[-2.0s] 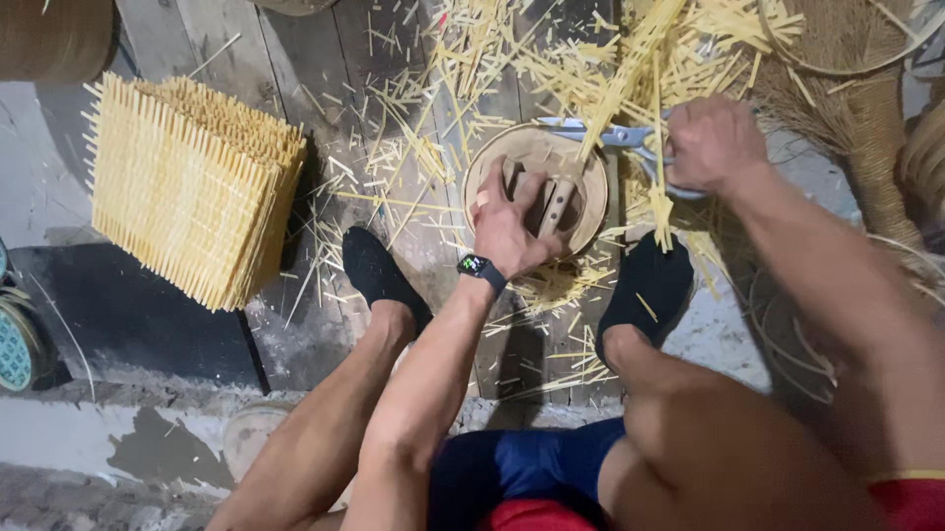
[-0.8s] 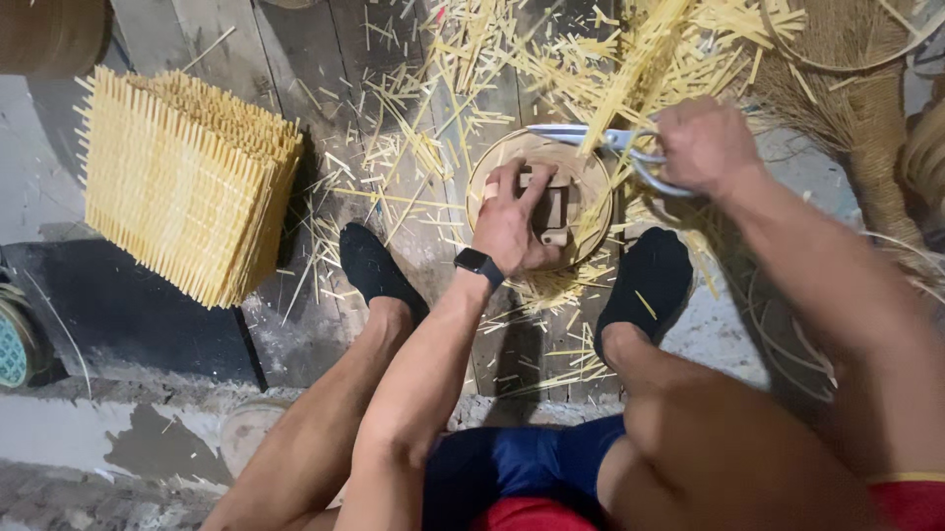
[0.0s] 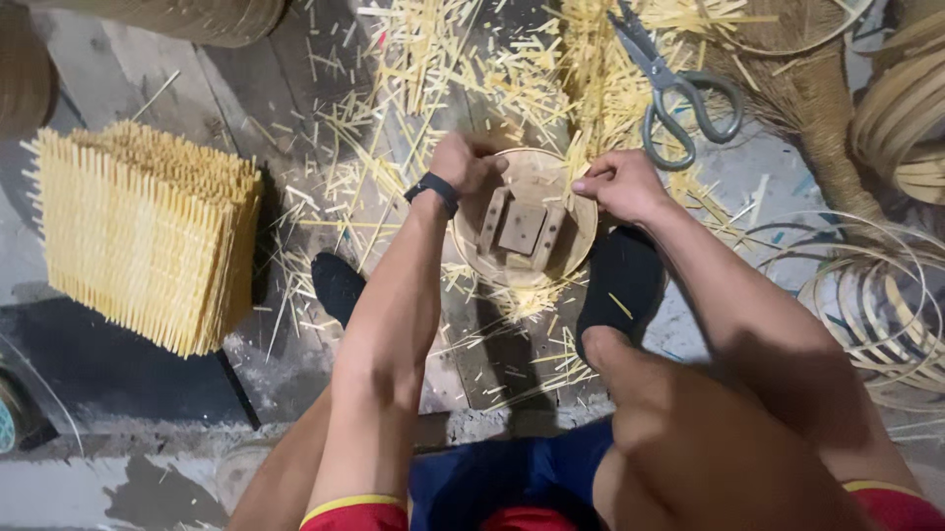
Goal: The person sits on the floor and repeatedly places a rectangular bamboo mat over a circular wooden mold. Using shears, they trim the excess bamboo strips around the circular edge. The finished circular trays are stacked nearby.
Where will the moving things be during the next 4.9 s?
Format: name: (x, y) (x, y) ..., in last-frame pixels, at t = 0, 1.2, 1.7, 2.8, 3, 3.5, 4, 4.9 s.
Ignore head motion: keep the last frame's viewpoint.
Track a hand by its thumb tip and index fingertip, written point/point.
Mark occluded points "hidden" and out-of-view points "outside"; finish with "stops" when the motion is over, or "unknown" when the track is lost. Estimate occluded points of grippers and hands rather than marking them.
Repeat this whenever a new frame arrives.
round wooden mold: (524, 218) (532, 206) (537, 196) (569, 199) (648, 158) (672, 163) (668, 158) (467, 242)
round woven bamboo tray: (524, 218) (532, 205) (538, 195) (448, 162) (485, 156) (484, 137) hidden hidden
left hand: (500, 162)/(497, 147) (465, 218)/(469, 214) (508, 242)/(513, 234) (357, 182)/(389, 182) (445, 218)/(457, 211) (449, 225)/(464, 205) outside unknown
right hand: (574, 186)/(588, 184) (601, 192)/(592, 193) (599, 212)/(596, 203) (618, 235)/(589, 160) (681, 200)/(661, 139) (704, 200)/(689, 143) (698, 193)/(685, 135) outside

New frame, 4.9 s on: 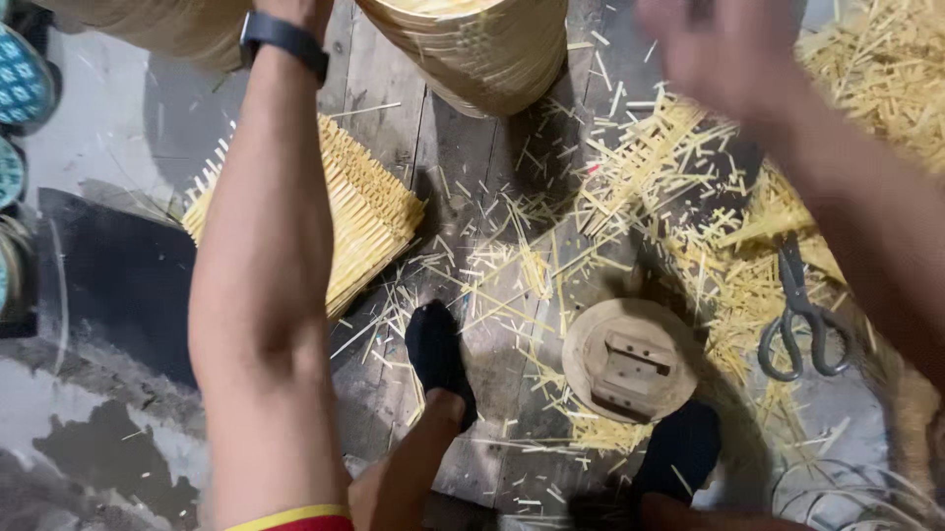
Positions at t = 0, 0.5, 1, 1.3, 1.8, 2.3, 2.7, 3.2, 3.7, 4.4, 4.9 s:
round wooden mold: (631, 360) (631, 360) (631, 360) (641, 368) (674, 314) (674, 329) hidden hidden hidden hidden hidden
woven bamboo mat: (303, 221) (303, 221) (303, 221) (315, 193) (304, 212) (555, 254) (679, 342) (666, 309) stops
thin bamboo hoop: hidden hidden hidden hidden hidden hidden hidden hidden outside (754, 418) (673, 341)
right hand: (673, 104)/(691, 20) (598, 80)/(602, 16) (735, 242)/(755, 174) (632, 425)/(654, 341) (730, 338)/(703, 313) (724, 374)/(725, 366) (725, 370)/(731, 353) (769, 336)/(781, 326) outside (936, 415)/(900, 355) (787, 338)/(797, 320)

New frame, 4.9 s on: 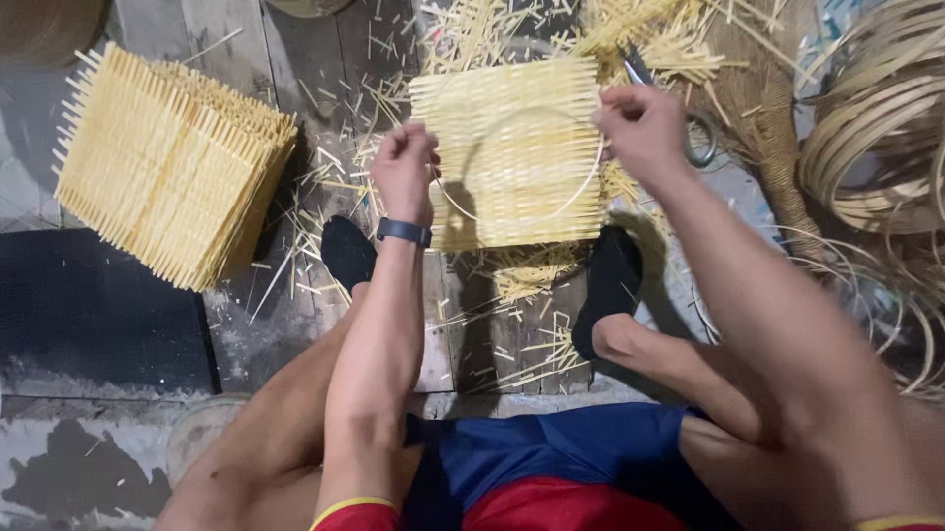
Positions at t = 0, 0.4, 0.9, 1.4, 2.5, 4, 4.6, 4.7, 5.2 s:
woven bamboo mat: (506, 153) (506, 153) (506, 153) (506, 153) (519, 137) (514, 167) (537, 167) (539, 171) (546, 158)
left hand: (425, 133)/(424, 126) (443, 165)/(434, 159) (442, 165)/(437, 159) (444, 169)/(438, 164) (497, 83)/(497, 84) (465, 147)/(458, 143) (508, 242)/(525, 229) (494, 249)/(506, 236) (434, 173)/(437, 155)
right hand: (598, 117)/(603, 100) (580, 136)/(581, 124) (578, 143)/(584, 136) (578, 151)/(584, 142) (490, 212)/(490, 167) (590, 54)/(589, 71) (618, 182)/(632, 138) (560, 211)/(576, 134) (521, 196)/(536, 121)

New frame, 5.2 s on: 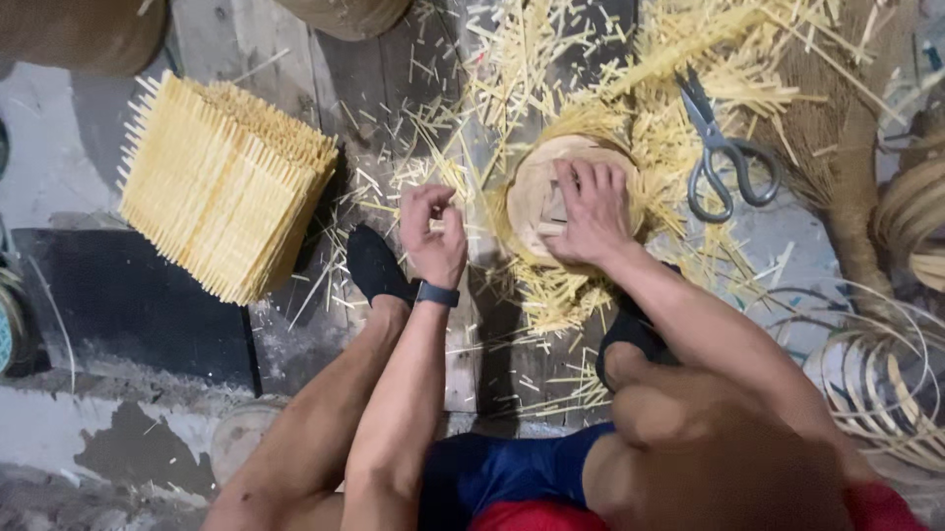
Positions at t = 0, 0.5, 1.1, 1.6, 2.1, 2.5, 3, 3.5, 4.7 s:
large metal shears: (716, 146) (699, 152) (666, 204) (646, 188) (703, 203) (681, 213) (663, 201) (666, 190) (636, 186)
round wooden mold: (570, 199) (562, 191) (564, 205) (571, 211) (561, 221) (555, 218) (570, 210) (569, 209) (556, 213)
woven bamboo mat: (565, 196) (559, 188) (564, 205) (570, 211) (559, 224) (553, 222) (568, 211) (568, 210) (555, 214)
left hand: (447, 212)/(449, 196) (578, 246)/(551, 165) (589, 243)/(531, 171) (573, 246)/(556, 168) (561, 162)/(557, 130) (551, 163)/(549, 149) (591, 225)/(522, 177) (592, 240)/(552, 167) (581, 243)/(513, 185)
right hand: (540, 230)/(558, 157) (692, 202)/(736, 171) (661, 229)/(695, 196) (654, 208)/(683, 187) (679, 216)/(715, 221) (662, 236)/(694, 225) (677, 218)/(694, 204) (671, 208)/(695, 194) (648, 203)/(680, 193)

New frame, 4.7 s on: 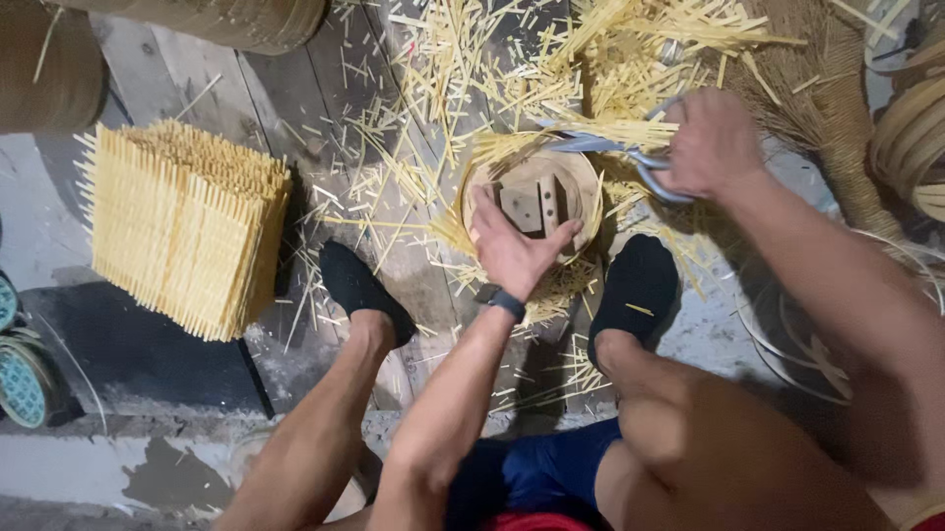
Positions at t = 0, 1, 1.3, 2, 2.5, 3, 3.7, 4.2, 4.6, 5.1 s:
large metal shears: (628, 146) (605, 130) (607, 137) (623, 138) (648, 115) (727, 88) stops
round wooden mold: (532, 201) (542, 202) (531, 196) (524, 197) (531, 195) (541, 210) (552, 206) (552, 202) (556, 181) (564, 174)
woven bamboo mat: (532, 201) (541, 201) (531, 196) (523, 197) (530, 194) (540, 210) (552, 206) (552, 203) (556, 181) (537, 158)
left hand: (565, 228)/(479, 179) (532, 242)/(537, 155) (555, 238)/(512, 158) (565, 228)/(519, 159) (561, 244)/(555, 171) (518, 156)/(507, 140) (542, 144)/(533, 127) (489, 200)/(482, 201) (516, 227)/(523, 222) (512, 229)/(507, 206)
right hand: (647, 160)/(685, 140) (646, 142)/(675, 122) (636, 151)/(667, 119) (643, 144)/(671, 117) (682, 132)/(700, 121) (654, 230)/(655, 205) (607, 165)/(613, 162) (616, 203)/(620, 202) (609, 212)/(608, 217) (604, 189)/(611, 176)

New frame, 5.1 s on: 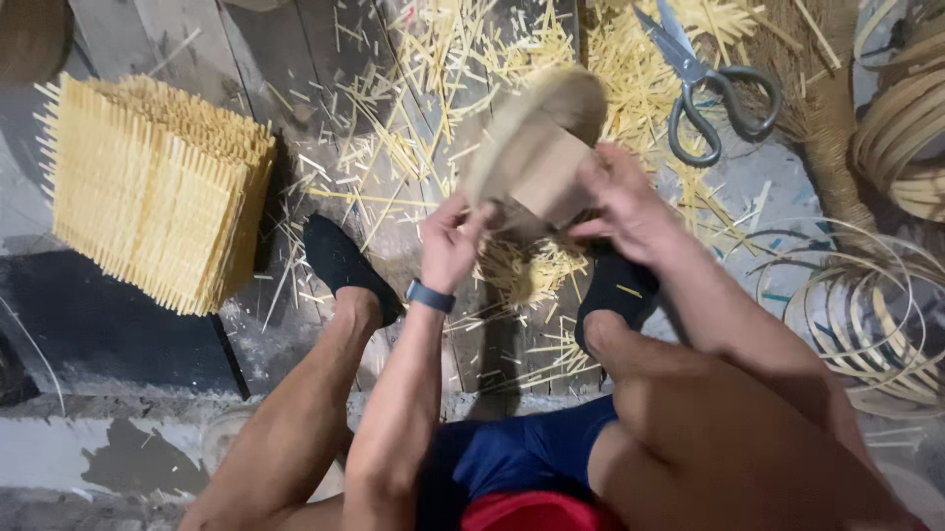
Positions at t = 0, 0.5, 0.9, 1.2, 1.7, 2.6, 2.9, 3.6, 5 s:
round wooden mold: (543, 159) (570, 176) (716, 120) (700, 132) (701, 120) (685, 115) (536, 149) (516, 148) hidden
woven bamboo mat: (520, 140) (513, 154) (478, 150) (468, 155) outside outside hidden hidden hidden
woven bamboo mat: (143, 196) (143, 196) (143, 196) (143, 196) (143, 196) (143, 196) (143, 196) (146, 218) (517, 146)
left hand: (493, 211)/(488, 188) (453, 153)/(456, 144) (457, 142)/(435, 125) (545, 138)/(520, 114) outside outside (451, 142)/(457, 135) (238, 250)/(216, 251) (431, 169)/(421, 167)
right hand: (584, 172)/(589, 162) (594, 189)/(586, 156) (674, 150)/(770, 70) (657, 164)/(741, 81) (657, 153)/(739, 70) (655, 140)/(752, 56) (594, 149)/(579, 125) (605, 167)/(595, 178) (606, 134)/(628, 116)

